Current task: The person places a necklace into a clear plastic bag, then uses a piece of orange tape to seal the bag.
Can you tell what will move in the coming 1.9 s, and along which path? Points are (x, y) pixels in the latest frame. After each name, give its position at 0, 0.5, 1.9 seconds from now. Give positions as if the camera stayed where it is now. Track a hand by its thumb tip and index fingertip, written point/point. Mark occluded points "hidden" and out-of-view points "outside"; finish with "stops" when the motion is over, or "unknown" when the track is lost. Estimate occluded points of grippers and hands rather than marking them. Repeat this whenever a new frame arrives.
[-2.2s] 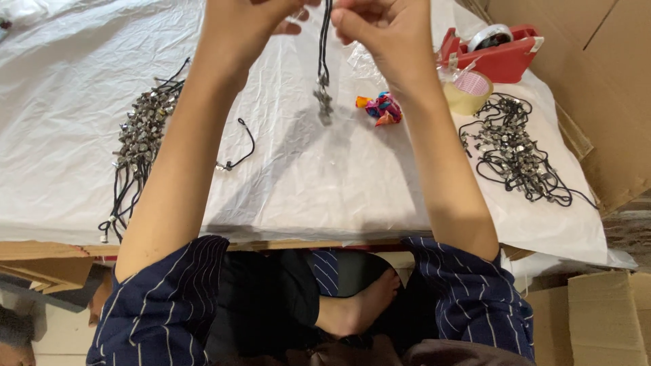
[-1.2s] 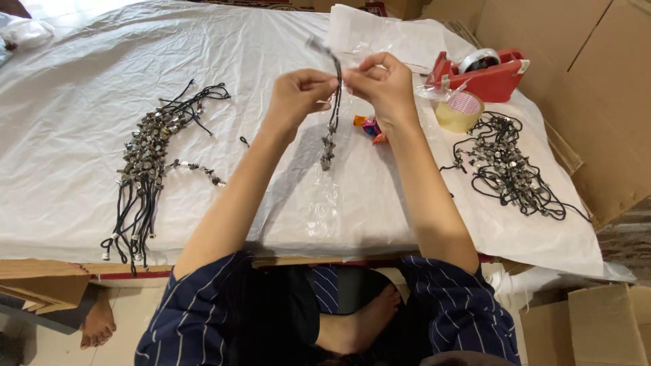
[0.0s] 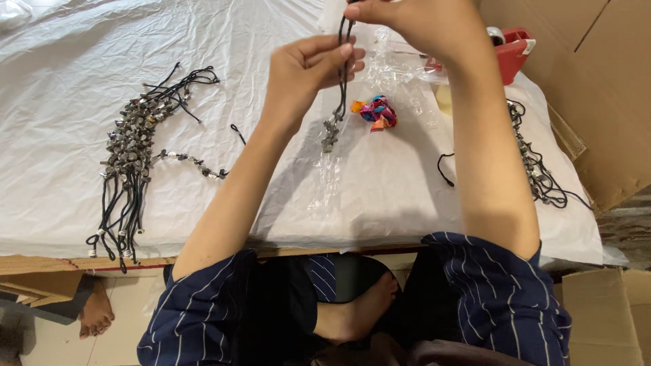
black cord necklace with metal beads: (338, 110) (331, 91) (302, 99)
narrow clear plastic bag: (330, 147) (327, 104) (302, 103)
left hand: (349, 51)/(354, 40) (330, 7)/(336, 2) (316, 7)/(314, 12)

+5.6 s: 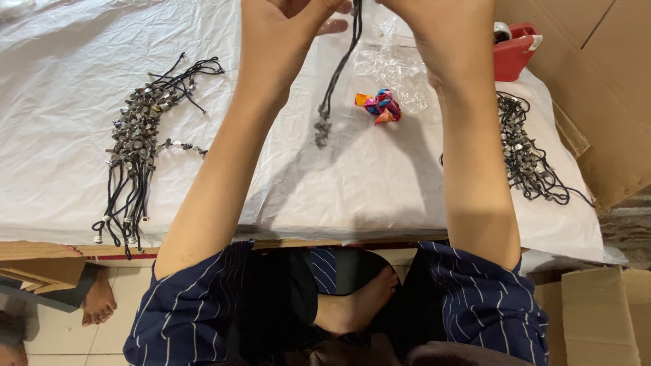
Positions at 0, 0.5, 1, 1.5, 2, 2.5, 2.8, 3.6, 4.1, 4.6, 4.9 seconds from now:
black cord necklace with metal beads: (328, 100) (315, 103) (302, 96) (298, 90) (301, 94) (309, 104) (310, 109) (308, 112) (314, 104) (303, 102) (303, 102)
narrow clear plastic bag: (328, 100) (316, 101) (304, 92) (301, 83) (303, 87) (311, 96) (312, 99) (308, 103) (314, 92) (299, 89) (301, 89)
left hand: outside outside outside (299, 14)/(299, 14) (239, 135)/(243, 131) (232, 150)/(239, 143) (231, 152)/(241, 143) (304, 33)/(319, 27) (330, 95)/(328, 110) (319, 87)/(308, 116) (311, 94)/(314, 104)

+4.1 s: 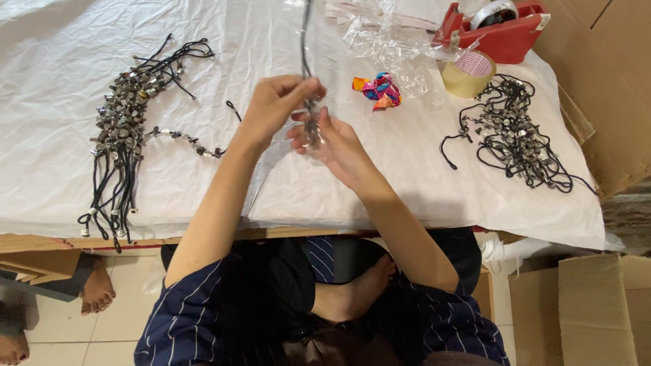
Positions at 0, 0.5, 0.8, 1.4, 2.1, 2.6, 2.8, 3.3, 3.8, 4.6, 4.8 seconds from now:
black cord necklace with metal beads: (308, 89) (297, 87) (297, 87) (298, 94) (302, 98) (293, 108) (291, 105) (299, 98) (290, 94) (284, 135) (299, 147)
narrow clear plastic bag: (308, 76) (292, 73) (295, 73) (296, 81) (300, 85) (294, 96) (292, 93) (300, 88) (290, 87) (283, 122) (300, 135)
left hand: (325, 80)/(323, 96) (313, 72)/(303, 102) (305, 78)/(308, 90) (301, 83)/(312, 98) (307, 91)/(319, 84) (300, 88)/(310, 83) (295, 83)/(305, 77) (302, 27)/(319, 30) outside/(295, 8) (280, 70)/(288, 65) (307, 86)/(309, 84)
right hand: (321, 107)/(300, 119) (305, 125)/(310, 132) (296, 124)/(296, 137) (305, 126)/(292, 133) (322, 110)/(304, 102) (305, 130)/(300, 123) (305, 123)/(296, 113) (307, 126)/(298, 119) (304, 132)/(288, 122) (311, 118)/(308, 109) (325, 100)/(332, 85)

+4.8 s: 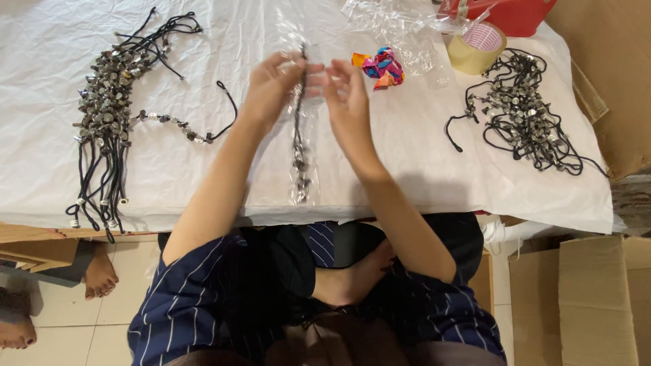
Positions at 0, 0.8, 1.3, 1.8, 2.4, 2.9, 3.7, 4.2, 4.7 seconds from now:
black cord necklace with metal beads: (298, 130) (327, 104) (300, 54) (264, 50) (242, 19) (244, 20) (255, 3) stops
narrow clear plastic bag: (299, 117) (333, 98) (318, 58) (272, 70) (256, 48) (249, 32) (255, 15) stops
orange, pink and blue cloth: (379, 67) (379, 67) (379, 67) (379, 67) (379, 67) (379, 67) (365, 67) (379, 66) (379, 66)
narrow clear plastic bag: hidden hidden hidden hidden hidden hidden (418, 56) (422, 39) (423, 24)
left hand: (305, 64)/(307, 62) (329, 132)/(332, 103) (241, 43)/(226, 27) (289, 88)/(293, 69) (320, 114)/(309, 82) (304, 91)/(284, 69) (250, 88)/(217, 80) (194, 84)/(175, 72) (293, 60)/(291, 59)
right hand: (324, 79)/(332, 63) (387, 37)/(405, 30) (367, 52)/(384, 45) (333, 78)/(326, 75) (260, 42)/(258, 26) (298, 61)/(289, 43) (353, 58)/(349, 60) (423, 53)/(427, 32) (419, 27)/(423, 24)

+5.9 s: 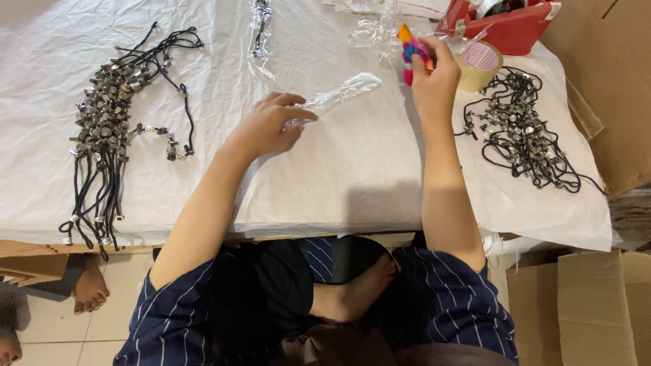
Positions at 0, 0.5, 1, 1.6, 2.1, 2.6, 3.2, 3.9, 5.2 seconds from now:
orange, pink and blue cloth: (413, 55) (334, 93) (392, 71) (375, 59) (357, 81) (347, 81) (363, 82) (321, 97) (305, 109)
narrow clear plastic bag: (331, 99) (324, 106) (343, 101) (334, 100) (327, 110) (326, 108) (324, 100) (366, 96) (353, 103)
left hand: (302, 130)/(314, 120) (308, 133)/(318, 124) (300, 126)/(315, 119) (290, 108)/(302, 94) (282, 115)/(299, 106) (299, 107)/(304, 108) (290, 114)/(295, 112) (308, 126)/(310, 122) (306, 115)/(295, 102)
right hand: (413, 56)/(417, 37) (339, 101)/(336, 97) (396, 76)/(390, 70) (378, 65)/(370, 54) (355, 86)/(359, 93) (351, 89)/(346, 78) (371, 85)/(364, 80) (323, 102)/(321, 100) (318, 121)/(311, 118)

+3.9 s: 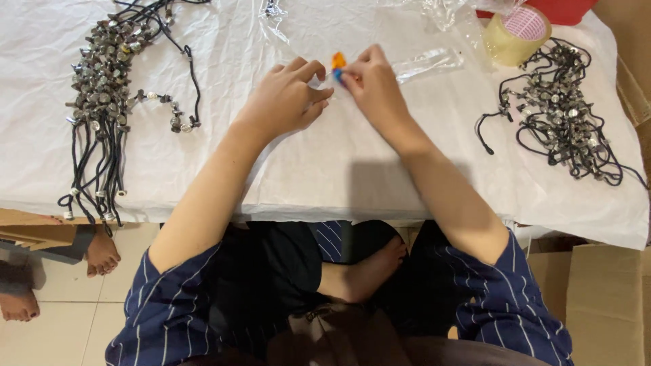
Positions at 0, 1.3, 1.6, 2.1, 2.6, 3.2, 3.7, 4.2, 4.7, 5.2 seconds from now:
orange, pink and blue cloth: (340, 69) (323, 83) (384, 61) (398, 52) (430, 60) stops
narrow clear plastic bag: (399, 71) (387, 78) (368, 75) (345, 60) (331, 55) (380, 56) (334, 47) (311, 35) stops
black cord necklace with metal beads: (173, 107) (173, 107) (173, 107) (173, 107) (173, 107) (173, 107) (173, 107) (173, 107) (161, 99) (193, 101)
left hand: (324, 102)/(326, 98) (322, 89)/(311, 73) (317, 83)/(300, 66) (264, 41)/(250, 29) (232, 29)/(234, 16) (275, 31)/outside (330, 83)/(332, 63) (213, 54)/(173, 25) (236, 33)/(226, 5) (337, 91)/(340, 74)
right hand: (342, 75)/(339, 72) (336, 97)/(329, 93) (392, 69)/(383, 68) (409, 61)/(402, 60) (384, 64)/(380, 23) (385, 67)/(385, 54) (354, 96)/(353, 92) (350, 98)/(347, 85) (371, 66)/(364, 56) (360, 71)/(363, 71)

